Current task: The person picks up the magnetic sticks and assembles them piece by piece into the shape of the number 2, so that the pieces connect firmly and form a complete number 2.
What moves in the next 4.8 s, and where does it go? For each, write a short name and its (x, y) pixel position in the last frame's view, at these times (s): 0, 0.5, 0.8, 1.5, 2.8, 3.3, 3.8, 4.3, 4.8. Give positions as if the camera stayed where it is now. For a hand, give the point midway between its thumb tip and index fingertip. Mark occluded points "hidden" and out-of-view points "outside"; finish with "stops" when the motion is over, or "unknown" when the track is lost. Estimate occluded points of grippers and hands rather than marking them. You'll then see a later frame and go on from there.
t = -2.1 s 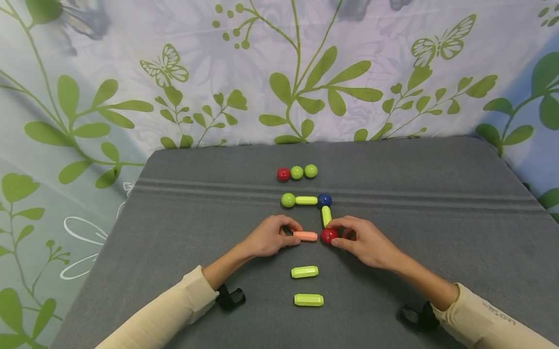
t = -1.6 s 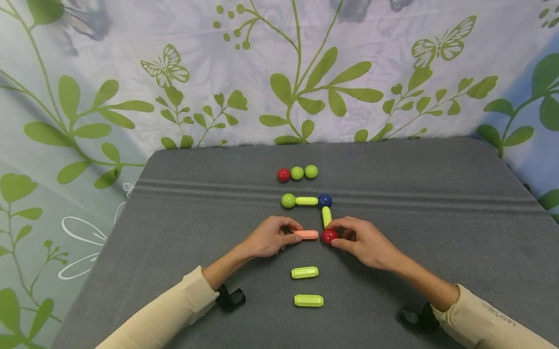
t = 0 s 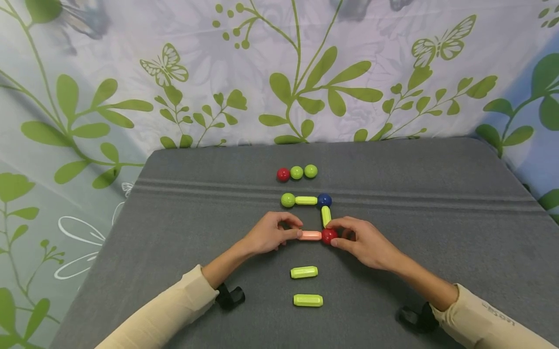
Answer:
red magnetic ball: (283, 174) (283, 174) (283, 174) (283, 174) (283, 174) (282, 175) (280, 176) (279, 181) (279, 187)
left hand: (306, 231) (291, 211) (283, 201) (282, 184) (288, 174) (287, 172) (284, 174) (283, 179) (283, 186)

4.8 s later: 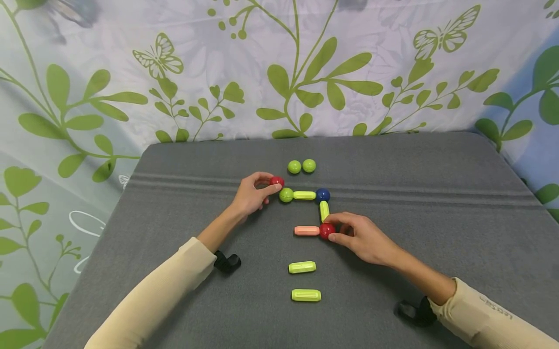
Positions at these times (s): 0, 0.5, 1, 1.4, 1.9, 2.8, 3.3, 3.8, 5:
red magnetic ball: (277, 183) (271, 190) (277, 209) (280, 216) (282, 223) (287, 228) stops
left hand: (281, 182) (274, 189) (281, 210) (284, 216) (287, 223) (290, 228) (290, 230) (290, 230) (287, 227)

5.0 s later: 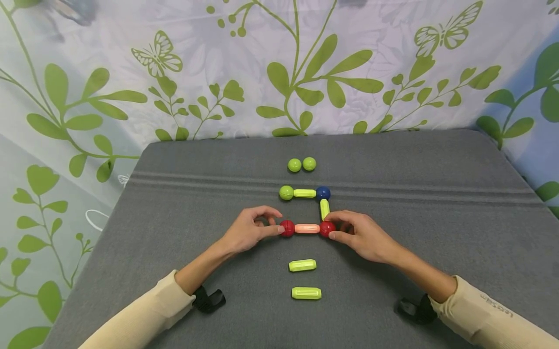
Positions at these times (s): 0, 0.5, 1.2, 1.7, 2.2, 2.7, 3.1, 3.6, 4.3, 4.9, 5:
lime green magnetic stick: (302, 265) (302, 265) (302, 265) (290, 261) (282, 261) (282, 257) (282, 256) (282, 256) (284, 254) stops
left hand: (287, 226) (305, 261) (305, 267) (290, 260) (289, 262) (291, 258) (293, 251) (291, 251) (290, 248) (288, 244) (288, 244)

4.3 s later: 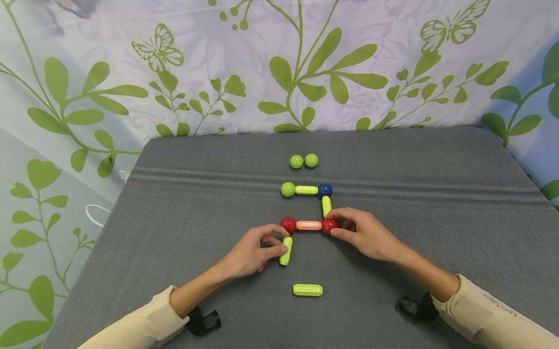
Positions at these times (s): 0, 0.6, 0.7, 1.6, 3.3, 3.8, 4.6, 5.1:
left hand: (292, 246) (290, 242) (289, 241) (291, 240) (290, 245) (289, 242) (286, 236) (286, 208)

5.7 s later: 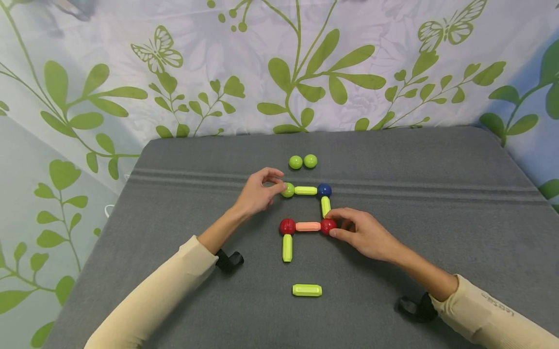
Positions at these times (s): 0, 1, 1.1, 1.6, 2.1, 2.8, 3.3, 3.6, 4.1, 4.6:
lime green magnetic ball: (295, 163) (295, 163) (295, 163) (296, 163) (294, 163) (290, 163) (287, 165) (285, 170) (282, 181) (281, 190)
left hand: (289, 181) (299, 154) (300, 155) (302, 160) (299, 160) (294, 160) (291, 160) (290, 165) (286, 178) (287, 188)

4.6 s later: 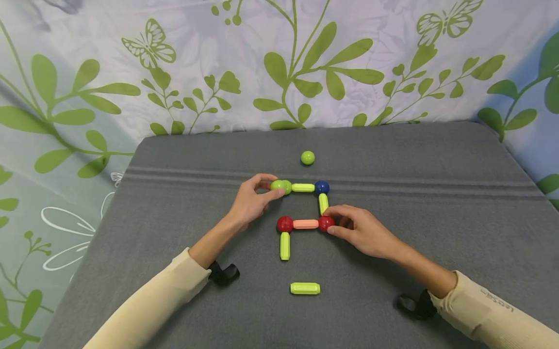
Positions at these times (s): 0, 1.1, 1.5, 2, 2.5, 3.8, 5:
lime green magnetic ball: (278, 188) (275, 210) (273, 216) (276, 229) (279, 244) (284, 269) (284, 269)
left hand: (284, 186) (281, 209) (280, 215) (282, 230) (287, 245) (290, 269) (293, 271)

